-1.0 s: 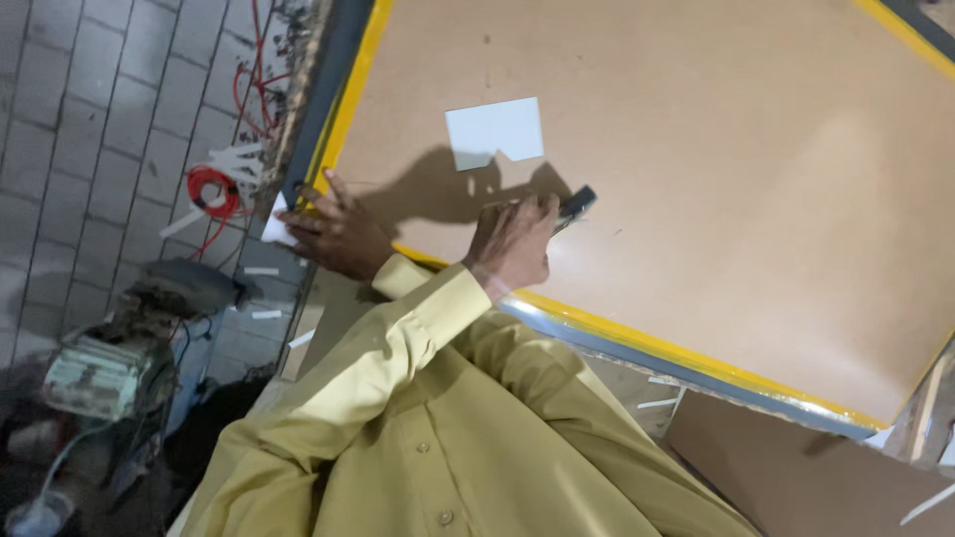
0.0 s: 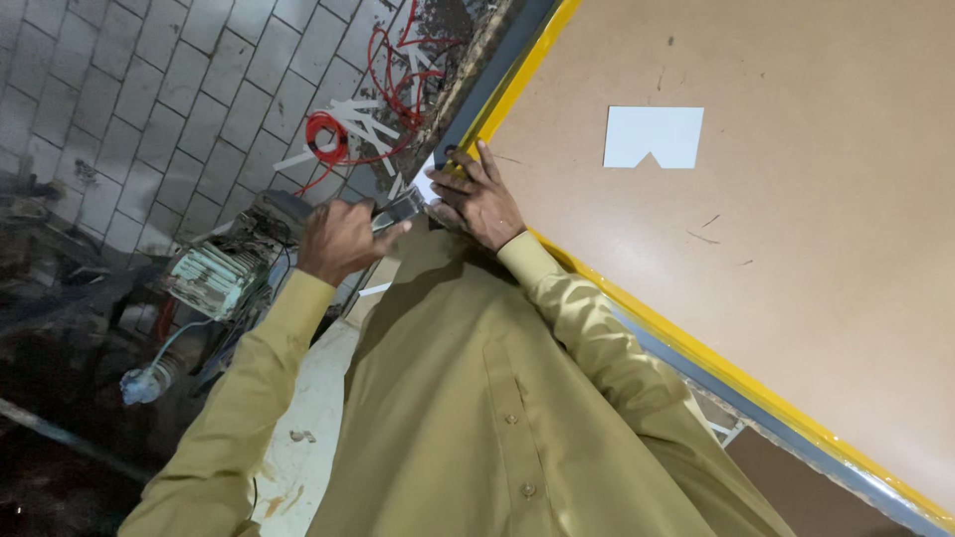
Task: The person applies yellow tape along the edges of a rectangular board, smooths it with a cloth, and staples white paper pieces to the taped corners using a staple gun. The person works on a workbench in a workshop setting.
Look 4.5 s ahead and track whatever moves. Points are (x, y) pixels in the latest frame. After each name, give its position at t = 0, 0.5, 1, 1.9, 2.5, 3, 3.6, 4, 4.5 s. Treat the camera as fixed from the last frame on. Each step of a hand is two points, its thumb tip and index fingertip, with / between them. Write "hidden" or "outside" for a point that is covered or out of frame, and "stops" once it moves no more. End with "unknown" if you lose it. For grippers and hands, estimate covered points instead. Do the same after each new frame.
metal staple gun: (388, 215) (398, 206) (440, 160) (574, 230) stops
white notched paper piece: (654, 134) (654, 134) (654, 134) (673, 151) outside outside outside outside outside
left hand: (407, 225)/(367, 220) (413, 220)/(375, 218) (440, 198)/(432, 161) (580, 79)/outside (581, 51)/outside outside outside outside outside
right hand: (435, 212)/(435, 187) (439, 211)/(435, 191) (516, 174)/(514, 140) (660, 158)/(695, 101) outside outside outside outside outside

